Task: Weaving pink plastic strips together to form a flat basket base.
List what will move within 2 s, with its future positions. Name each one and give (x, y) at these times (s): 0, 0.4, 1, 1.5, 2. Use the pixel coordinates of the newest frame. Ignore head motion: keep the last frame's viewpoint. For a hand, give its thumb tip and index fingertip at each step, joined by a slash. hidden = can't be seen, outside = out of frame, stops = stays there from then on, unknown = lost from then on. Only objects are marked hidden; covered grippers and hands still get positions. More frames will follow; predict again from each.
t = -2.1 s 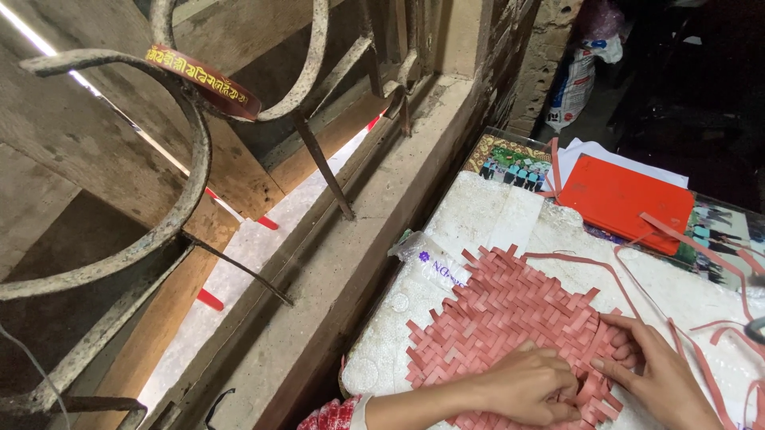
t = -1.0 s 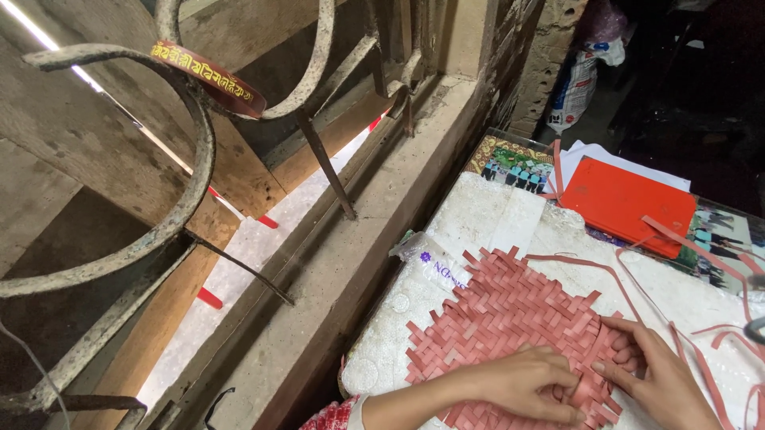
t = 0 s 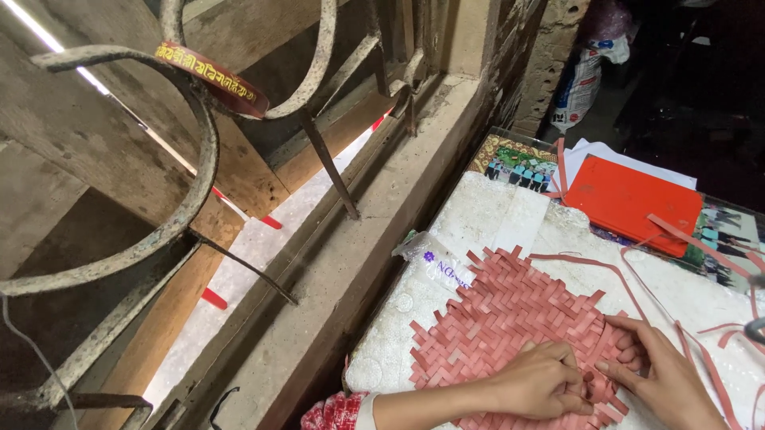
left hand: (589, 413)/(566, 403) (589, 417)/(572, 399) outside/(565, 422) outside/(572, 422) outside/(568, 419)

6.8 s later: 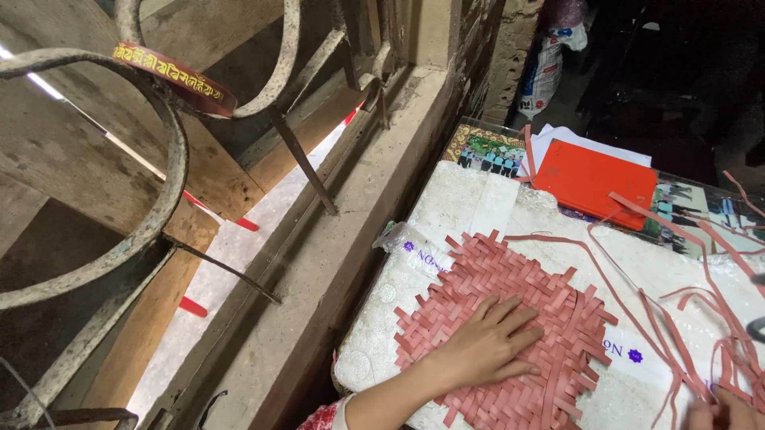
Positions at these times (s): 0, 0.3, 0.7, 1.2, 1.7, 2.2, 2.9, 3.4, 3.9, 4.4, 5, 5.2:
pink woven mat: (507, 334) (507, 334) (507, 334) (507, 334) (507, 334) (500, 328) (501, 327) (499, 326) (497, 328) (498, 328) (526, 327) (528, 324)
long pink plastic strip: (617, 297) (617, 297) (617, 297) (619, 303) (617, 292) (659, 327) (630, 289) (640, 305) (649, 319) (647, 318) (675, 313) (678, 315)
left hand: (536, 374)/(540, 332) (536, 375)/(540, 334) (536, 375)/(538, 333) (536, 377)/(539, 336) (550, 386)/(564, 358) (548, 367)/(568, 376) (542, 364)/(537, 366) (543, 366)/(545, 363) (500, 299)/(508, 300) (437, 269)/(436, 282) (461, 314)/(470, 268) (463, 309)/(473, 265)
right hand: (699, 401)/(715, 387) (702, 403)/(704, 397) (695, 392)/(708, 381) (658, 347)/(671, 344) (642, 344)/(645, 341) (619, 353)/(613, 337) (546, 358)/(541, 341) (548, 342)/(545, 323) (594, 331)/(584, 324) (593, 334)/(585, 323) (679, 320)/(670, 316) (708, 315)/(693, 313)

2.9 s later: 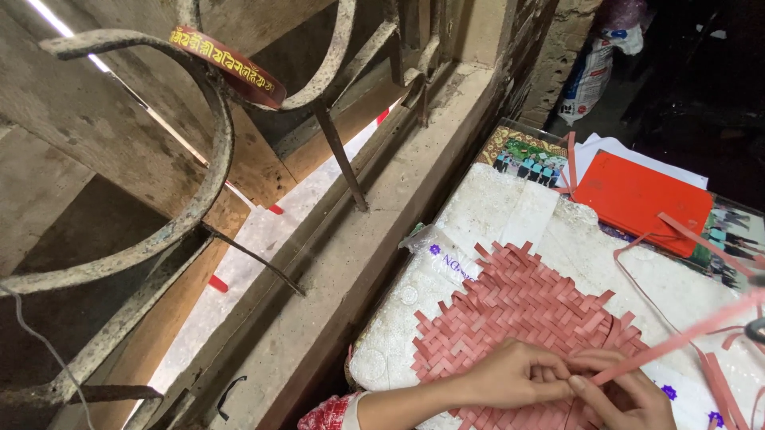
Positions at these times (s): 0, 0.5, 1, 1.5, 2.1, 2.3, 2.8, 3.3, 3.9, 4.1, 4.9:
pink woven mat: (530, 344) (528, 343) (528, 347) (527, 345) (560, 350) (563, 348) (566, 349) (562, 352) (571, 346) stops
long pink plastic strip: (693, 331) (701, 348) (707, 364) (704, 362) (736, 360) (739, 362) outside outside (747, 374) (744, 373) outside
left hand: (572, 390)/(566, 391) (573, 392)/(575, 389) (534, 317)/(542, 319) (468, 277)/(464, 289) (491, 328)/(504, 281) (493, 323)/(508, 278) (488, 313)/(504, 281) (485, 291)/(494, 270) (476, 305)/(494, 268) (484, 306)/(488, 266) (471, 282)/(474, 222)
right hand: (574, 382)/(570, 363) (580, 367)/(578, 347) (630, 362)/(619, 351) (628, 364)/(620, 350) (729, 362)/(718, 356) (764, 362)/(746, 357) outside/(758, 371) (747, 366)/(739, 361) (753, 367)/(738, 362) (755, 369)/(738, 362) (727, 362)/(719, 356)

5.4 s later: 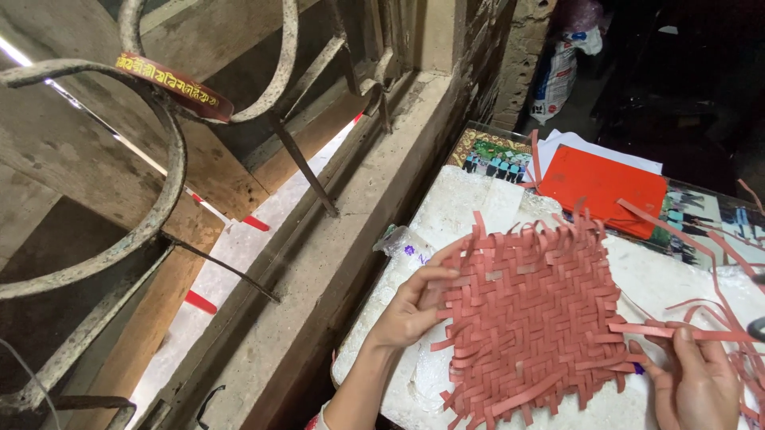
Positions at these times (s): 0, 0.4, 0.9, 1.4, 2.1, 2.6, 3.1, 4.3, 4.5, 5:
pink woven mat: (535, 320) (528, 324) (510, 351) (528, 347) (518, 352) (517, 359) (528, 360) (522, 383) (523, 386) (522, 394)
long pink plastic strip: (712, 336) (712, 333) (720, 326) (747, 337) (716, 337) (716, 294) (658, 208) (601, 216) (585, 215) (585, 216)
left hand: (450, 311)/(456, 282) (456, 313)/(469, 297) (490, 320)/(500, 313) (517, 277)/(524, 239) (500, 271)/(502, 251) (517, 268)/(519, 267) (529, 307)/(529, 288) (527, 319)/(535, 290) stops
right hand: (682, 327)/(671, 327) (674, 326)/(661, 327) (673, 328)/(657, 324) (703, 331)/(699, 331) (713, 331)/(711, 329) (639, 319)/(641, 317) (584, 261)/(580, 260) (560, 276)/(556, 275) (552, 280)/(549, 277) (552, 276)/(551, 272)

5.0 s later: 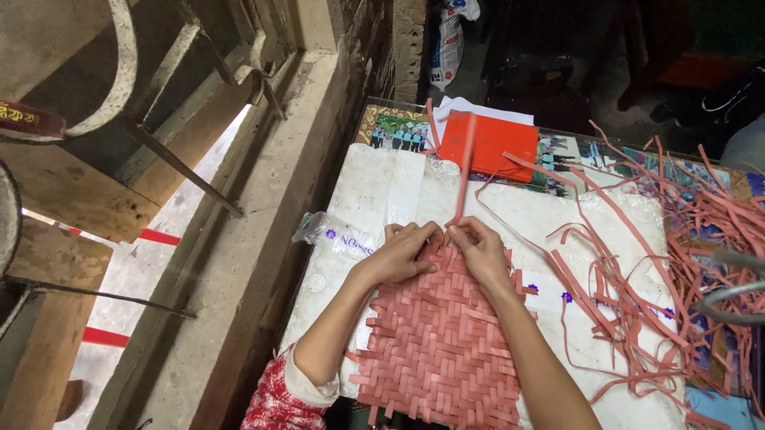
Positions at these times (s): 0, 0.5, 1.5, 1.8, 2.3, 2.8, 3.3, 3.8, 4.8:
pink woven mat: (440, 334) (438, 332) (435, 322) stops
long pink plastic strip: (465, 171) (459, 173) (455, 176) (460, 177) (454, 165) (456, 171) (447, 170) (446, 169) (469, 160)
left hand: (433, 273)/(437, 245) (433, 274)/(436, 245) (429, 269)/(433, 241) (429, 258)/(431, 241) (430, 257)/(429, 240) (428, 257)/(427, 246) (427, 257)/(424, 246) (428, 261)/(426, 242) (438, 273)/(431, 227)
right hand: (448, 228)/(448, 225) (443, 233)/(443, 233) (441, 234)/(442, 234) (441, 233)/(443, 232) (440, 231)/(439, 227) (439, 230)/(437, 226) (434, 237)/(437, 236) (435, 236)/(437, 225) (448, 227)/(444, 222)

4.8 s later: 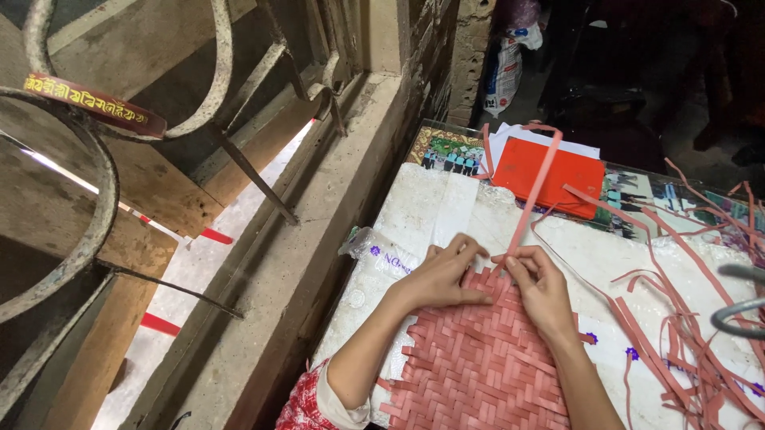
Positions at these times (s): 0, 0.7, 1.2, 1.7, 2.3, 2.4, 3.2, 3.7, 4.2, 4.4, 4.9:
long pink plastic strip: (535, 191) (583, 208) (553, 208) (520, 195) (502, 199) (504, 201) (494, 205) (495, 205) (496, 215) (505, 216) (496, 212)
left hand: (491, 307)/(487, 258) (482, 312)/(477, 270) (477, 303)/(491, 275) (470, 305)/(486, 277) (472, 304)/(487, 271) (472, 305)/(487, 272) (471, 306)/(484, 281) (469, 307)/(483, 281) (469, 310)/(481, 281) (468, 310)/(476, 281) (469, 310)/(474, 279)
right hand: (506, 259)/(501, 254) (536, 255)/(536, 247) (522, 260)/(524, 251) (503, 265)/(499, 254) (490, 261)/(490, 256) (493, 265)/(494, 260) (496, 276)/(490, 273) (491, 275)/(488, 279) (479, 277)/(484, 293) (484, 279)/(485, 296) (490, 267)/(484, 279)

